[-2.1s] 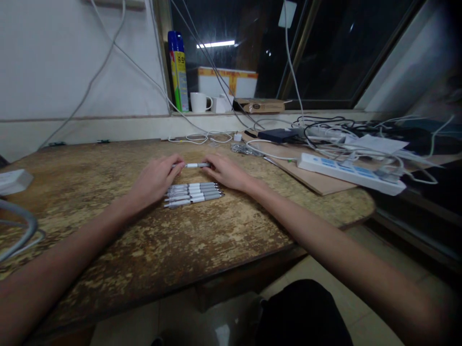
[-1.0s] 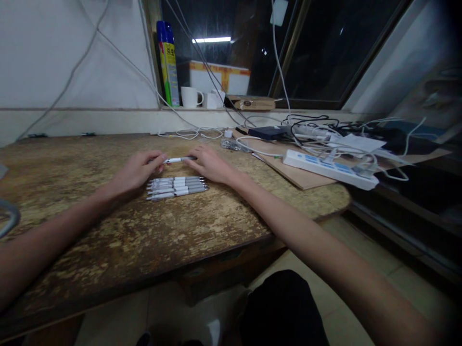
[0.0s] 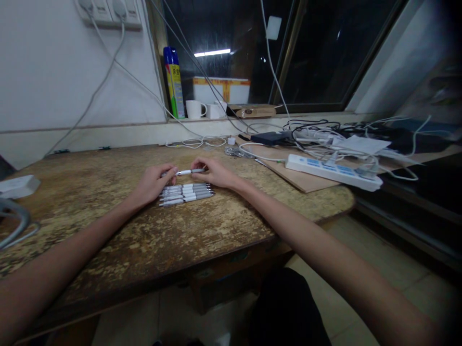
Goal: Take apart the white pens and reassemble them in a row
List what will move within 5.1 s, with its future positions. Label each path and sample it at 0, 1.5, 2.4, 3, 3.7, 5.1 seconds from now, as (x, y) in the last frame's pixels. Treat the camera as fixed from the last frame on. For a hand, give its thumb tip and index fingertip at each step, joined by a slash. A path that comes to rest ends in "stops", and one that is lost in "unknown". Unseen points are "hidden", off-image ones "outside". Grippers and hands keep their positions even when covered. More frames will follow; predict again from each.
white pen with gray grip: (185, 172) (180, 169) (175, 168) (175, 167) (174, 167) (167, 169)
gray pen grip section: (199, 171) (203, 162) (209, 158) (210, 159) (213, 162) (212, 157)
left hand: (179, 170)/(175, 183) (178, 171)/(180, 173) (176, 170)/(177, 170) (176, 170)/(175, 170) (175, 170)/(175, 170) (169, 171)/(169, 171)
right hand: (192, 175)/(191, 172) (197, 166)/(194, 165) (205, 158)/(204, 157) (208, 157)/(207, 156) (208, 155)/(209, 162) (203, 160)/(204, 159)

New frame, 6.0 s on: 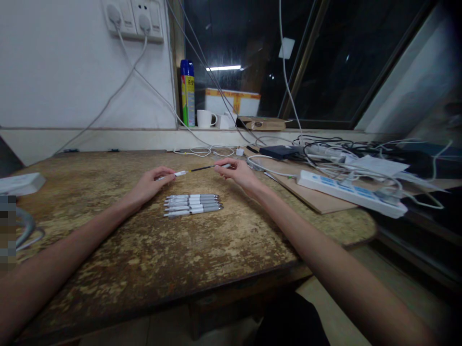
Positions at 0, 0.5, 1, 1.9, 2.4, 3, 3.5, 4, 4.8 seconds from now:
white pen with gray grip: (176, 174) (177, 174) (177, 175) (181, 171) (183, 173) (185, 176) (185, 176) (184, 174) (191, 177)
gray pen grip section: (225, 166) (223, 169) (225, 171) (227, 171) (226, 172) (216, 173) (216, 172) (219, 168) (210, 172)
thin dark pen refill: (202, 168) (202, 168) (205, 168) (212, 166) (210, 167) (200, 175) stops
left hand: (178, 177)/(176, 177) (178, 177)/(177, 177) (178, 178)/(177, 178) (180, 174)/(181, 174) (182, 175)/(182, 177) (185, 180)/(184, 179) (186, 179)/(184, 179) (184, 177)/(183, 178) (189, 181)/(188, 181)
right hand: (214, 168)/(215, 168) (215, 166)/(214, 170) (218, 162)/(217, 170) (224, 156)/(233, 170) (222, 155)/(231, 171) (208, 175)/(208, 177) (207, 171)/(208, 177) (216, 168)/(214, 166) (207, 175)/(204, 172)

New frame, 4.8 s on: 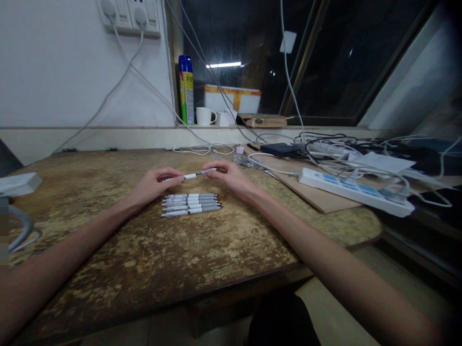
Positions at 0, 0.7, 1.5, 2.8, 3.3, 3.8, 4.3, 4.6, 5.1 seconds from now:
white pen with gray grip: (189, 176) (192, 176) (193, 176) (194, 177) (190, 170) (194, 183) (231, 162) stops
gray pen grip section: (209, 171) (207, 175) (207, 175) (207, 176) (203, 183) (187, 200) (221, 175) stops
left hand: (187, 180)/(186, 180) (189, 179)/(188, 179) (190, 179)/(190, 180) (191, 181)/(191, 181) (187, 168)/(186, 165) (199, 172)/(202, 172) (173, 166)/(178, 169) (177, 168)/(181, 172) (178, 169)/(182, 173)
right hand: (205, 174)/(202, 170) (205, 171)/(202, 168) (205, 171)/(201, 171) (204, 173)/(199, 173) (199, 176)/(195, 177) (200, 161)/(199, 169) (246, 135)/(239, 144) (248, 137)/(243, 147) (250, 134)/(240, 144)

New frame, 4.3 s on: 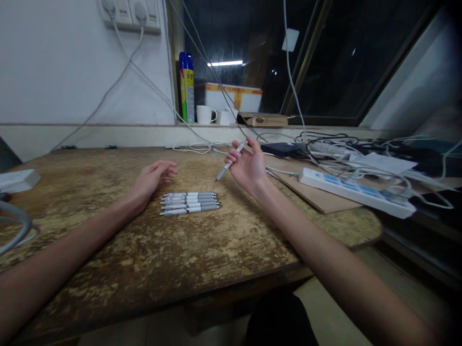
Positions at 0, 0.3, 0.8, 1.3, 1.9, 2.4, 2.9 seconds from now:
white pen with gray grip: (231, 161) (231, 162) (232, 161) (230, 161) (230, 161) (219, 161) (192, 183)
gray pen grip section: (221, 174) (219, 173) (221, 173) (219, 173) (220, 174) (226, 176) (209, 193)
left hand: (172, 164)/(177, 167) (176, 166)/(181, 171) (177, 167)/(181, 171) (178, 167)/(182, 172) (178, 167)/(182, 172) (184, 169)/(186, 167) (186, 174)/(184, 178)
right hand: (247, 134)/(239, 143) (249, 135)/(243, 145) (250, 132)/(240, 143) (248, 133)/(237, 142) (248, 132)/(232, 139) (213, 151)/(213, 151) (203, 169)/(203, 177)

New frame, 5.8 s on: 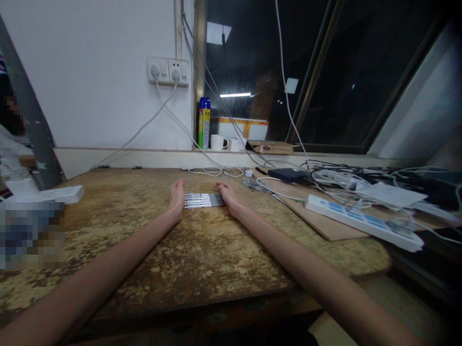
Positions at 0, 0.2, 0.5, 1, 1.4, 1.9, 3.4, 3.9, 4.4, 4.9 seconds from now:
bunch of white and gray pens: (204, 200) (205, 200) (205, 200) (205, 200) (205, 200) (205, 200) (214, 203) stops
right hand: (219, 187)/(215, 184) (228, 185)/(222, 184) (232, 191)/(227, 193) (232, 194)/(225, 195) (235, 195)/(227, 195) (234, 194)/(228, 195) (221, 200)/(216, 198) (230, 199)/(218, 194) (217, 196)/(216, 198) (214, 200)/(212, 198)

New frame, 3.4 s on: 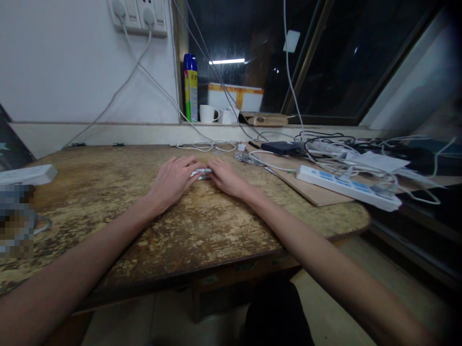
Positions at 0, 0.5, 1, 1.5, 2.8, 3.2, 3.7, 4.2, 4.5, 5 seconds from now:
white pen with gray grip: (198, 171) (202, 170) (197, 172) (195, 170) (197, 171) (197, 170) (186, 171) (188, 171) (183, 168) (178, 167)
gray pen grip section: hidden hidden hidden (208, 170) (210, 171) (211, 170) (218, 163) (215, 169) (221, 164) (225, 162)
left hand: (203, 175)/(206, 170) (202, 169)/(203, 172) (197, 169)/(196, 173) (198, 170)/(197, 176) (198, 170)/(196, 180) (196, 169)/(195, 179) (193, 170)/(197, 169) (196, 171)/(199, 168) (193, 167)/(193, 156) (186, 168)/(186, 163)
right hand: (210, 174)/(205, 173) (219, 173)/(207, 169) (205, 170)/(204, 173) (202, 174)/(200, 172) (200, 173)/(199, 171) (202, 175)/(201, 169) (215, 163)/(211, 161) (210, 164)/(209, 171) (217, 157)/(215, 164) (218, 160)/(217, 162)

